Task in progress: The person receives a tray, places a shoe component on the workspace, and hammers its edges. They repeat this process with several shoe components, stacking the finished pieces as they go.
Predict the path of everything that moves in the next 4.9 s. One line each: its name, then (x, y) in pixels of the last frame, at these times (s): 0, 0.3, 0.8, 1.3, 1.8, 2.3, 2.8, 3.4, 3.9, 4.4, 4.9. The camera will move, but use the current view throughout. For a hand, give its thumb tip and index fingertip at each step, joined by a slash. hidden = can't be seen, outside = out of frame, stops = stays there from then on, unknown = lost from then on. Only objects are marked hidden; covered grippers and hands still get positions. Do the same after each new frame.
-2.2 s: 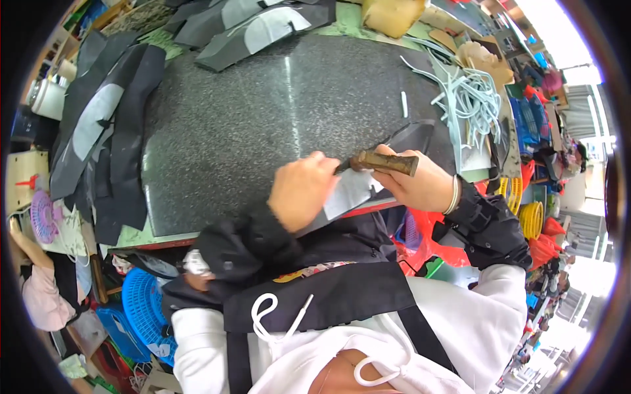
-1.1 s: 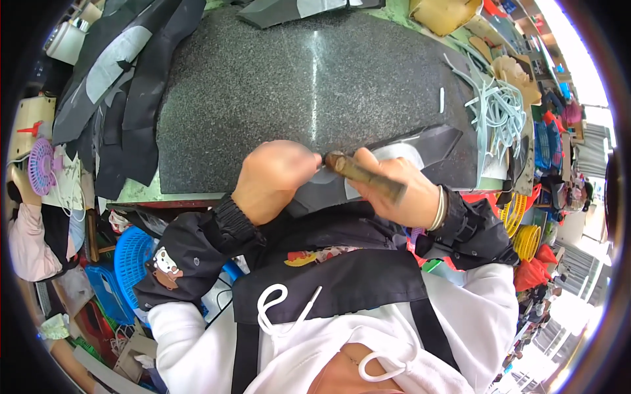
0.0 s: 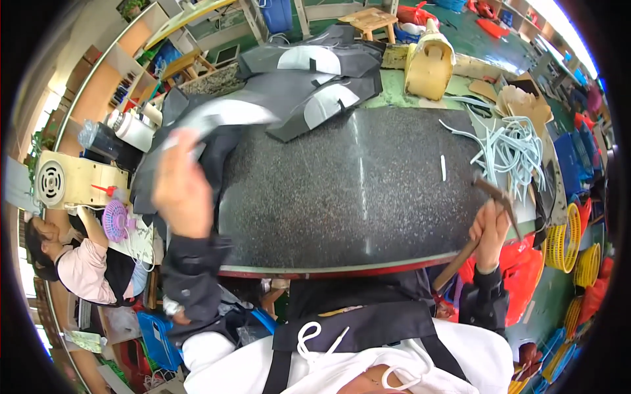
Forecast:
wooden-handled hammer: (491, 209) (479, 217) (477, 221) (481, 173) (360, 152) (433, 239) (429, 249) (427, 252) (435, 226) (430, 214) (418, 225)
black shoe piece with white patch: (219, 116) (172, 164) stops
black shoe piece with white patch: (309, 60) (309, 60) (324, 3) (377, 203) (381, 208) (352, 257) (363, 258) (356, 260) (364, 257) stops
black shoe piece with white patch: hidden hidden (330, 17) (383, 181) (359, 184) (385, 152) stops
left hand: (192, 167)/(196, 143) (250, 119)/(241, 90) (270, 0)/outside (360, 230)/(362, 190) (375, 228)/(367, 217) (332, 255)/(321, 239) (391, 224)/(387, 211) (367, 233)/(363, 225) (387, 226)/(392, 217) (379, 235)/(384, 224) (369, 246)/(375, 232)
right hand: (487, 201)/(484, 214) (476, 215)/(474, 225) (471, 217)/(471, 222) (450, 181)/(455, 153) (369, 184)/(367, 158) (423, 251)/(411, 235) (417, 260)/(413, 251) (416, 261)/(414, 254) (428, 234)/(426, 227) (422, 229)/(418, 217) (414, 232)/(402, 218)

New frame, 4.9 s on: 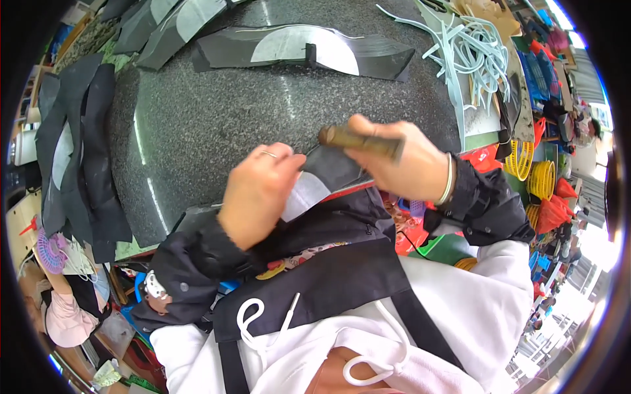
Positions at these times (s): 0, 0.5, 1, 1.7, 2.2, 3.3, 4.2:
wooden-handled hammer: (362, 142) (329, 183) (291, 191) (362, 152) (324, 173) (288, 182) (448, 128)
black shoe piece with white patch: (299, 195) (288, 200) (269, 218) (320, 185) (320, 183) (326, 168) (24, 164)
left hand: (299, 178)/(302, 158) (270, 193)/(271, 174) (237, 216)/(242, 202) (285, 188)/(286, 170) (259, 201)/(266, 183) (252, 210)/(245, 201) (177, 95)/(172, 63)
right hand: (357, 152)/(338, 135) (330, 185)/(304, 171) (296, 192)/(263, 181) (355, 167)/(348, 151) (319, 187)/(301, 168) (283, 205)/(276, 195) (441, 128)/(440, 136)

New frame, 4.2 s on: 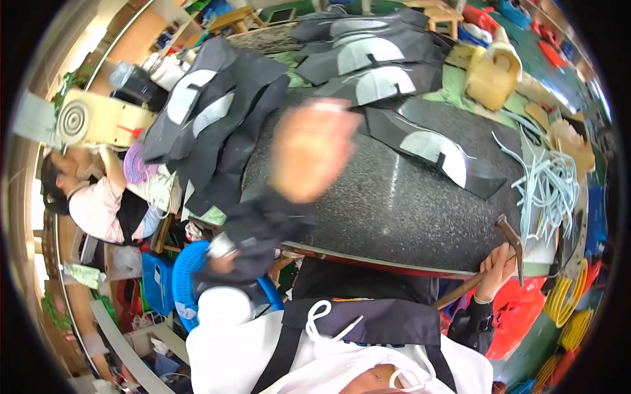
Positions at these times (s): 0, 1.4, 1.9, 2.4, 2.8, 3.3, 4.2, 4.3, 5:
wooden-handled hammer: (509, 246) (453, 237) (442, 235) (433, 242) (418, 242) (407, 226) (412, 246) (416, 241) (379, 244)
black shoe piece with white patch: (435, 155) (377, 258) (362, 254) (378, 263) (370, 263) (374, 262) (398, 259) stops
left hand: (341, 144)/(350, 121) (400, 238)/(412, 230) (390, 246)/(406, 235) (370, 251)/(380, 240) (355, 253)/(359, 242) (353, 248)/(362, 243) (348, 246)/(359, 239) (346, 246)/(356, 240) (337, 250)/(339, 240)
right hand: (503, 245)/(501, 252) (442, 248)/(442, 238) (433, 240)/(431, 224) (420, 254)/(417, 241) (402, 258)/(395, 239) (400, 249)/(394, 236) (405, 258)/(398, 239) (401, 255)/(394, 234) (370, 251)/(373, 240)

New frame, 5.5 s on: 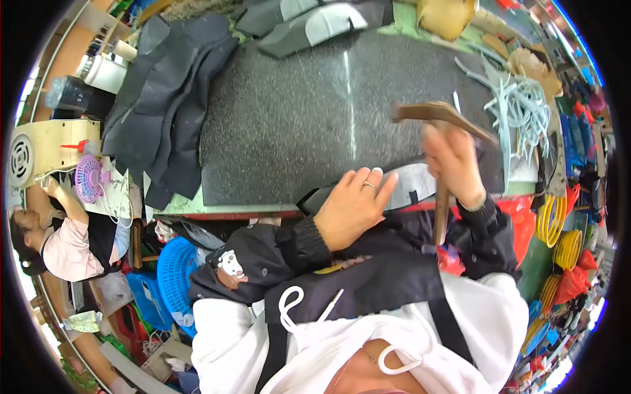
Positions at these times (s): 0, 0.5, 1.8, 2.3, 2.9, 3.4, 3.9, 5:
wooden-handled hammer: (442, 126) (499, 173) (501, 111) (380, 66) (453, 126) (449, 173) (447, 142) (415, 166)
black shoe piece with white patch: (404, 186) (142, 83) stops
black shoe piece with white patch: (333, 22) (333, 22) (361, 133) (352, 138) (368, 188) (367, 193) (373, 192) (366, 198)
bunch of black shoe pieces with white patches: hidden hidden (371, 92) (339, 90) (363, 75) stops
left hand: (378, 198)/(384, 173) (207, 69)/(193, 44) (376, 105)/(367, 76) (352, 142)/(320, 115) (358, 186)/(333, 172) (396, 157)/(398, 148) (387, 172)/(397, 156) (356, 185)/(360, 172)
right hand: (428, 134)/(426, 133) (496, 168)/(494, 176) (479, 107)/(483, 93) (374, 103)/(396, 72) (436, 137)/(429, 120) (436, 186)/(433, 174) (434, 161)/(427, 148) (402, 182)/(393, 167)

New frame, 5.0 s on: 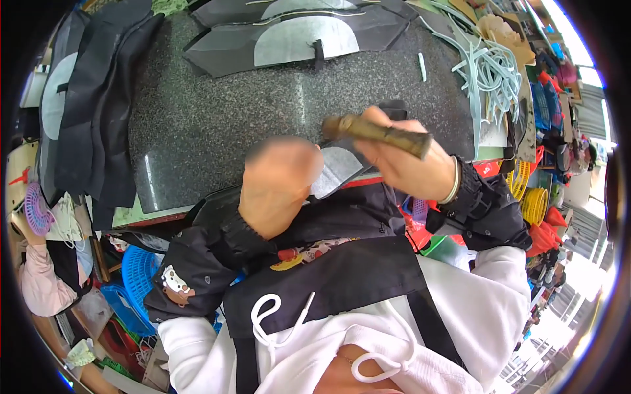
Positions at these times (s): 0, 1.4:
wooden-handled hammer: (377, 134) (388, 121)
black shoe piece with white patch: (320, 175) (358, 160)
right hand: (362, 154)/(350, 137) (377, 149)/(366, 133)

